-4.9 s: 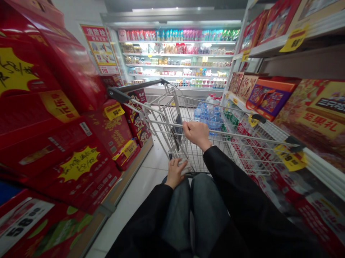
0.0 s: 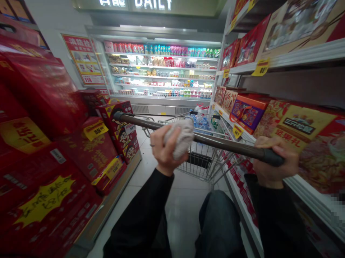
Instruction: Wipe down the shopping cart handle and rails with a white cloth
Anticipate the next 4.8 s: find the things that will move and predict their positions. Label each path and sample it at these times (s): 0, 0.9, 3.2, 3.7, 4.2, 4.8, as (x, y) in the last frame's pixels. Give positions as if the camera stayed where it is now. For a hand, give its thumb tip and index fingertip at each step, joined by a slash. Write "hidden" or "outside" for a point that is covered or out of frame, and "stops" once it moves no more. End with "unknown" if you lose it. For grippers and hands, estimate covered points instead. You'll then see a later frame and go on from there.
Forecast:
metal shopping cart: (191, 147) (189, 135) (180, 152) (177, 155) stops
white cloth: (181, 137) (153, 112) (160, 148) (163, 153) (157, 161) (155, 169)
left hand: (185, 145)/(179, 131) (158, 112)/(158, 112) (162, 148)/(160, 141) (166, 151)/(162, 145) (160, 160)/(153, 155) (160, 168)/(153, 163)
right hand: (277, 151)/(262, 152) (276, 118)/(271, 124) (302, 137)/(302, 134) (207, 188)/(212, 185) (192, 160)/(192, 159) (194, 147)/(194, 147)

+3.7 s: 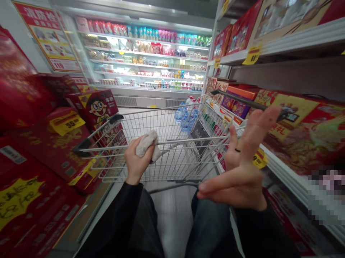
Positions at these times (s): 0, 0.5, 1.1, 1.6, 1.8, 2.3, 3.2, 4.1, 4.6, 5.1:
white cloth: (148, 145) (140, 154) (139, 164) (169, 160) (191, 164) (194, 179) (191, 191) (186, 192) (186, 191) (185, 200)
left hand: (151, 143)/(147, 137) (145, 153)/(137, 148) (144, 162)/(137, 157) (173, 166)/(170, 152) (193, 168)/(188, 157) (188, 171)/(189, 172) (179, 189)/(176, 180) (178, 186)/(170, 173) (176, 188)/(165, 167) (174, 184)/(165, 165)
right hand: (195, 180)/(200, 177) (179, 150)/(179, 149) (182, 137)/(181, 136) (223, 132)/(222, 132) (220, 144)/(215, 140) (195, 179)/(195, 166) (199, 189)/(197, 182) (200, 190)/(197, 175) (198, 190)/(195, 181) (210, 178)/(200, 172)

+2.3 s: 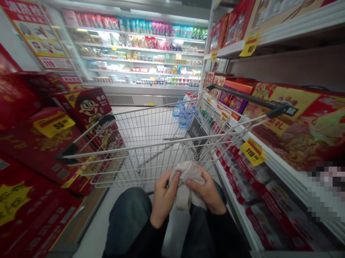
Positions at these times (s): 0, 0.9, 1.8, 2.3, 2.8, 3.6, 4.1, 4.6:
white cloth: (187, 181) (183, 194) (178, 196) (178, 194) (177, 204) (172, 186) (176, 195) (178, 195)
left hand: (180, 173)/(182, 173) (170, 192)/(168, 182) (169, 190)/(162, 175) (166, 192)/(157, 169) (164, 188)/(156, 167) (167, 199)/(159, 178) (158, 196)/(152, 192) (161, 188)/(160, 181)
right hand: (187, 182)/(188, 167) (192, 192)/(190, 184) (192, 193)/(190, 176) (191, 192)/(188, 182) (203, 179)/(194, 173) (191, 188)/(189, 176) (200, 188)/(194, 183) (183, 195)/(184, 189)

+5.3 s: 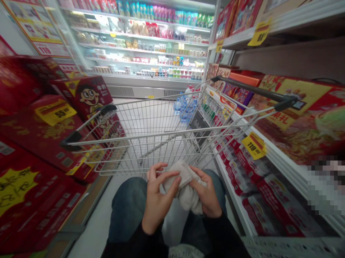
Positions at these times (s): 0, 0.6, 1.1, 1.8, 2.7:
white cloth: (184, 183) (183, 184) (191, 174) (189, 172) (219, 125)
left hand: (178, 180)/(177, 170) (175, 184)/(179, 176) (191, 200)/(193, 181) (182, 177)/(178, 169) (119, 137)/(116, 146)
right hand: (187, 178)/(186, 167) (185, 176)/(183, 174) (196, 176)/(192, 160) (191, 174)/(191, 162) (219, 132)/(219, 117)

